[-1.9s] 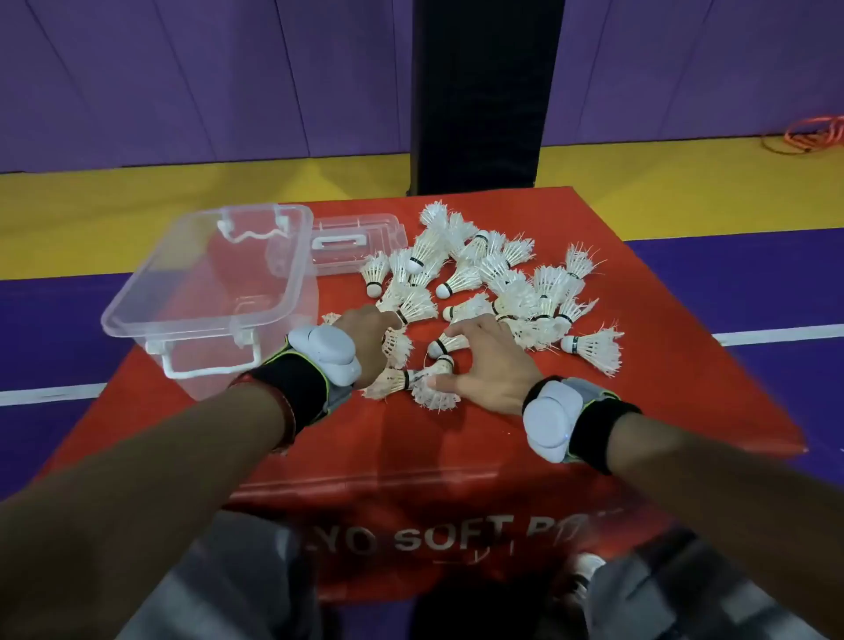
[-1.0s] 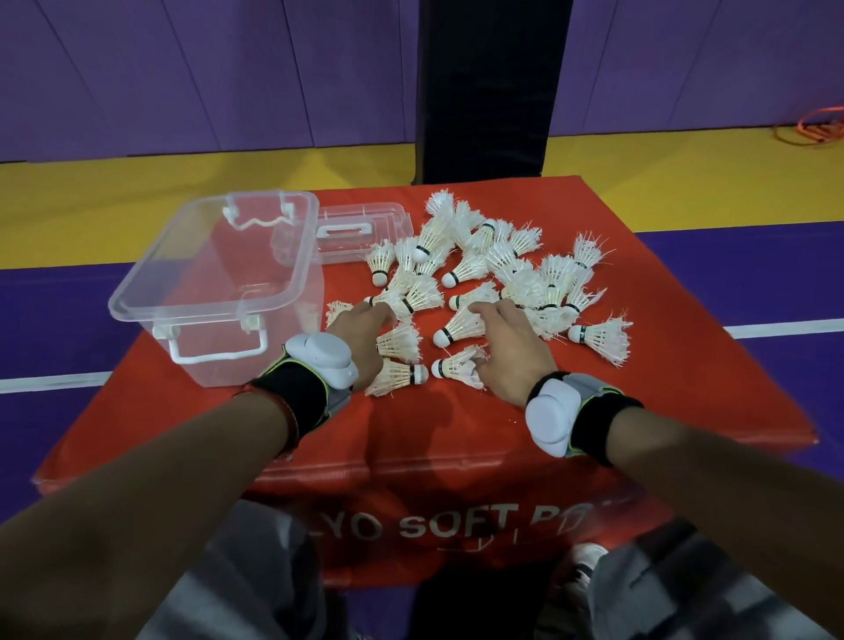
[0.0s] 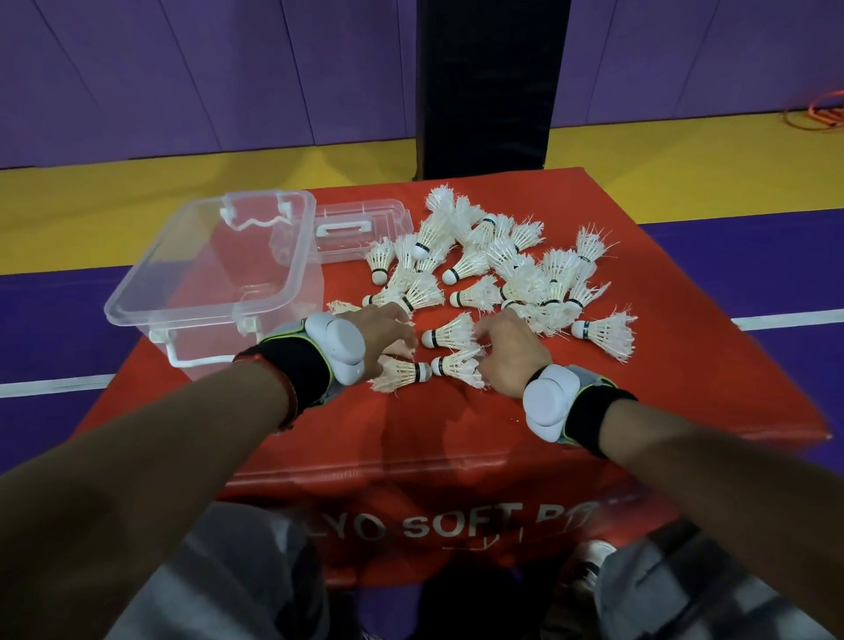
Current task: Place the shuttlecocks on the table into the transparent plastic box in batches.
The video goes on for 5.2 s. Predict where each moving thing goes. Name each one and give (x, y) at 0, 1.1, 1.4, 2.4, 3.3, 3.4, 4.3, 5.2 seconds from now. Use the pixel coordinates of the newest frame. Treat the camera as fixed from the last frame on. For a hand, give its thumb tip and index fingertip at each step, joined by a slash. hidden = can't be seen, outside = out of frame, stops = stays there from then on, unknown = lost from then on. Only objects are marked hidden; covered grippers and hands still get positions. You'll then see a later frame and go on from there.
bunch of white shuttlecocks: (398, 359) (405, 304) (397, 259) (198, 222) hidden hidden hidden hidden
bunch of white shuttlecocks: (456, 351) (459, 313) (445, 277) (266, 217) hidden hidden hidden hidden
left hand: (375, 359)/(411, 341) (370, 309)/(376, 295) (360, 264)/(367, 248) (167, 240)/(164, 210) (156, 276)/(165, 222) (162, 267)/(172, 217) (368, 248)/(397, 218) (514, 313)/(509, 287)
right hand: (480, 359)/(475, 337) (460, 307)/(469, 293) (450, 273)/(460, 261) (269, 222)/(275, 207) (255, 264)/(248, 246) (257, 254)/(254, 242) (485, 249)/(467, 240) (621, 320)/(618, 298)

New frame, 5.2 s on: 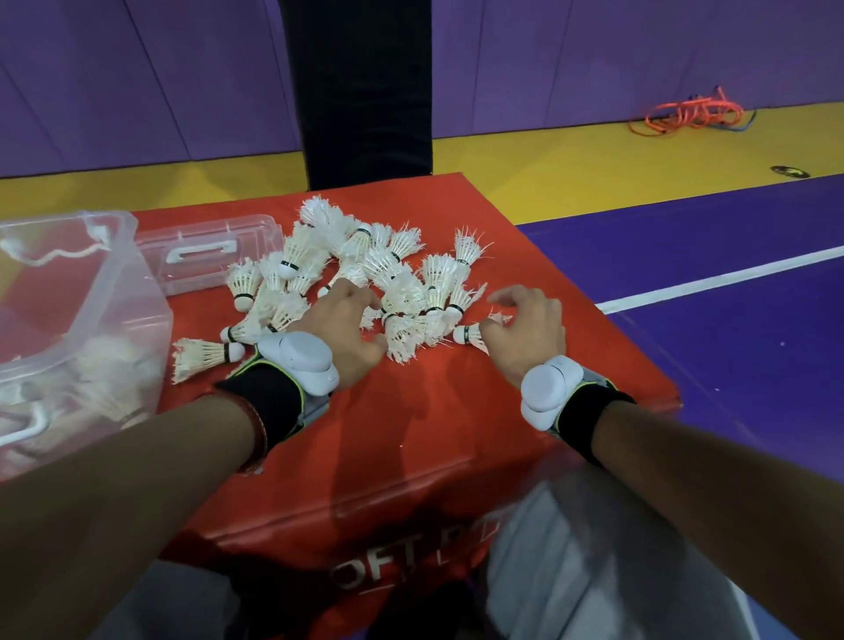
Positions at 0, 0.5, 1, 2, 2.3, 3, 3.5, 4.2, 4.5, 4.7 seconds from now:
bunch of white shuttlecocks: (396, 317) (410, 302) (398, 310) (365, 355) (354, 360) (348, 339) (323, 303) (82, 235) outside outside
bunch of white shuttlecocks: (475, 334) (492, 328) (489, 339) (433, 392) (406, 370) (399, 350) (385, 310) (138, 266) (3, 277) outside
left hand: (387, 330)/(380, 302) (400, 335)/(408, 293) (376, 321)/(387, 310) (342, 363)/(358, 339) (336, 376)/(344, 344) (336, 353)/(341, 337) (306, 319)/(314, 303) (59, 272)/(72, 244) outside outside
right hand: (494, 322)/(490, 300) (503, 327)/(511, 310) (500, 340)/(485, 344) (453, 379)/(441, 351) (424, 362)/(426, 328) (415, 337)/(428, 326) (415, 296)/(422, 288) (217, 253)/(237, 247) (109, 258)/(136, 250) (62, 258)/(89, 250)

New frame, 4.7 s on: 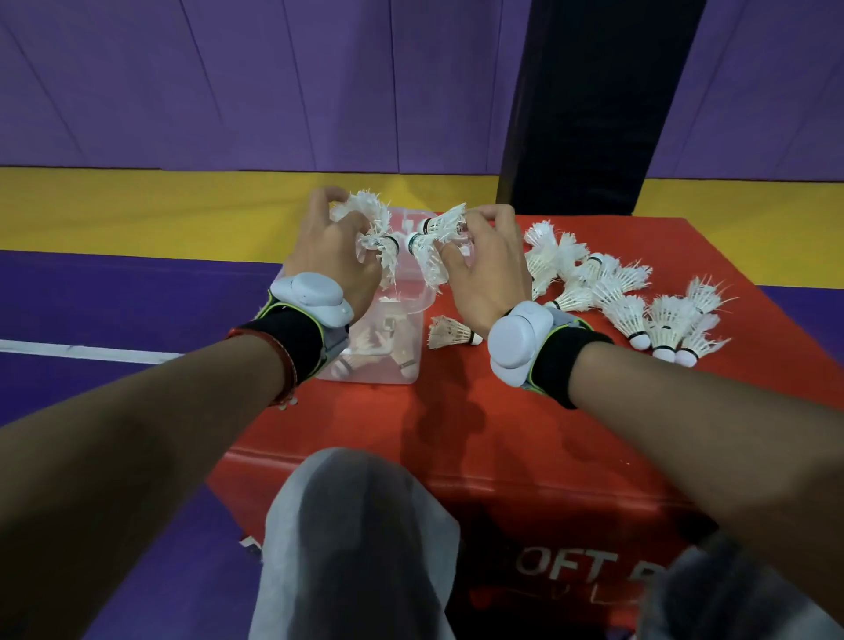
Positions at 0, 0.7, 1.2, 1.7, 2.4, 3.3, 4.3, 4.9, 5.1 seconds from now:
bunch of white shuttlecocks: (451, 333) (451, 333) (451, 333) (451, 333) hidden (501, 317) (510, 355) (502, 360) (490, 364)
bunch of white shuttlecocks: hidden hidden hidden (555, 336) (555, 336) (568, 340) (580, 367) (582, 373) (585, 375)
left hand: (365, 251)/(365, 234) (346, 284)/(355, 263) (405, 260)/(408, 247) (486, 280)/(497, 271) (482, 333)/(461, 314) (522, 311)/(469, 311) (495, 348)/(496, 353) (506, 361)/(458, 336) (501, 366)/(447, 353)
right hand: (446, 239)/(457, 237) (416, 266)/(411, 247) (493, 267)/(476, 255) (576, 292)/(559, 279) (581, 335)/(578, 317) (579, 343)/(587, 337) (592, 369)/(602, 366) (587, 380)/(592, 377) (577, 388)/(590, 382)

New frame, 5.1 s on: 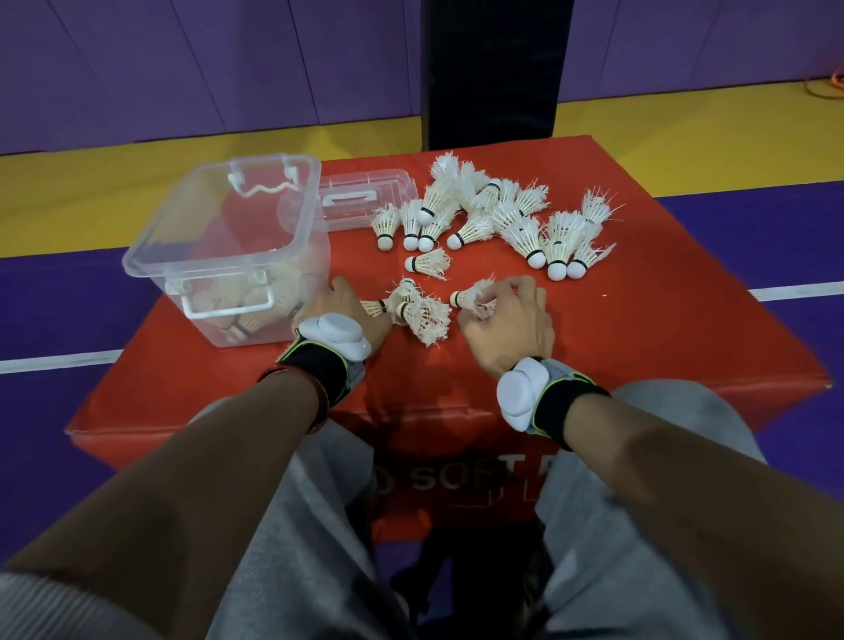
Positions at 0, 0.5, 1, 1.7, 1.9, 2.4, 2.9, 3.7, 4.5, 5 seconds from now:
bunch of white shuttlecocks: (389, 303) (382, 303) (388, 294) (395, 276) (397, 258) (366, 181) (216, 156) hidden hidden hidden
bunch of white shuttlecocks: (473, 298) (453, 304) (439, 305) (466, 281) (478, 265) (449, 193) (319, 160) hidden hidden hidden
left hand: (396, 304)/(344, 300) (395, 304)/(365, 321) (408, 288)/(381, 290) (389, 272)/(391, 292) (392, 254)/(392, 278) (358, 179)/(358, 208) (200, 148)/(215, 176) (190, 195)/(185, 197) (289, 165)/(293, 179) (395, 209)/(389, 209)
right hand: (468, 312)/(482, 305) (439, 313)/(463, 298) (441, 316)/(455, 306) (482, 290)/(485, 293) (494, 272)/(499, 276) (471, 208)/(477, 208) (345, 174)/(350, 176) (280, 207)/(277, 188) (410, 199)/(395, 187) (488, 225)/(472, 214)

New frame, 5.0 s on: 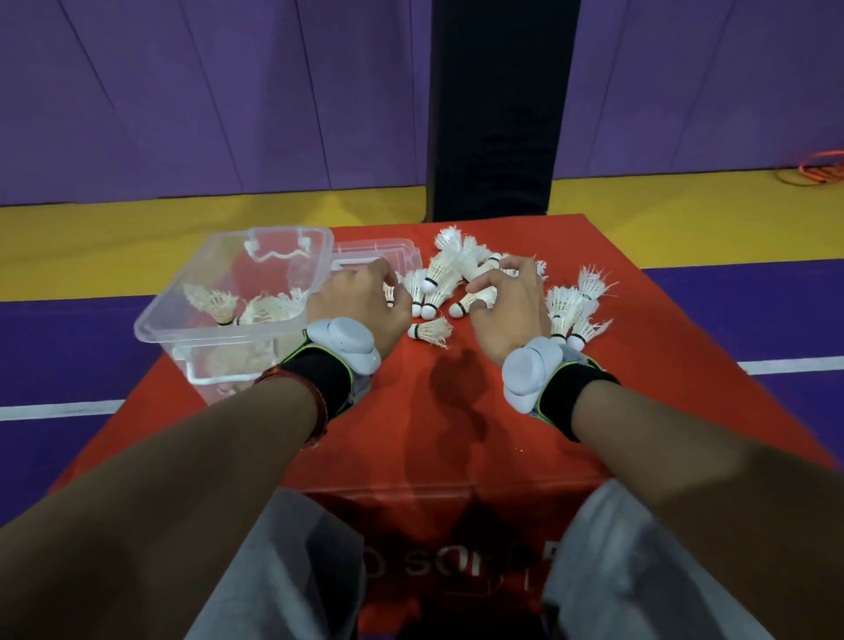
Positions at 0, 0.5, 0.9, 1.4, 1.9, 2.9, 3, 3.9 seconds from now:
bunch of white shuttlecocks: (431, 331) (431, 331) (433, 330) (463, 331) (480, 332) (504, 341) (503, 342) (479, 370)
bunch of white shuttlecocks: (574, 317) (574, 317) (566, 308) (566, 317) (553, 340) (546, 359) (543, 362) (504, 387)
left hand: (398, 285)/(392, 284) (439, 322)/(430, 309) (455, 338)/(416, 319) (483, 343)/(451, 324) (493, 331)/(463, 324) (518, 335)/(504, 322) (516, 340)/(506, 323) (494, 349)/(495, 350)
right hand: (487, 301)/(471, 290) (517, 338)/(508, 324) (560, 321)/(582, 301) (571, 332)/(586, 327) (597, 317)/(581, 341) (557, 359)/(575, 349) (554, 364)/(570, 355) (512, 389)/(530, 375)

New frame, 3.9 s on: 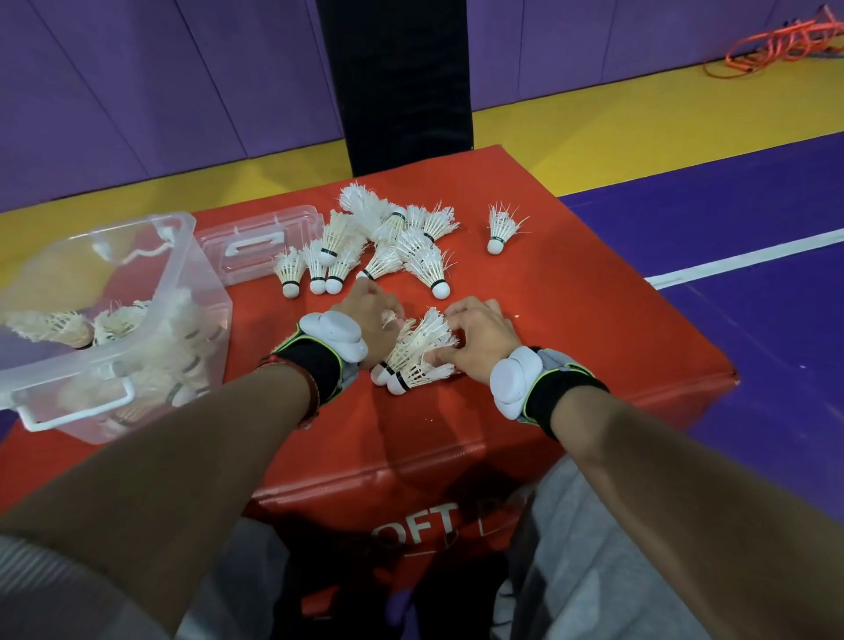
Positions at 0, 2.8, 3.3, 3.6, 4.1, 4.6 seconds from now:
bunch of white shuttlecocks: (393, 340) hidden hidden hidden (310, 341) (249, 278)
bunch of white shuttlecocks: (423, 352) (419, 366) (407, 361) (404, 349) (386, 320) (324, 270)
right hand: (421, 357)/(442, 336) (421, 386)/(428, 336) (399, 364)/(418, 344) (410, 347)/(422, 346) (395, 316)/(408, 316) (339, 267)/(357, 268)

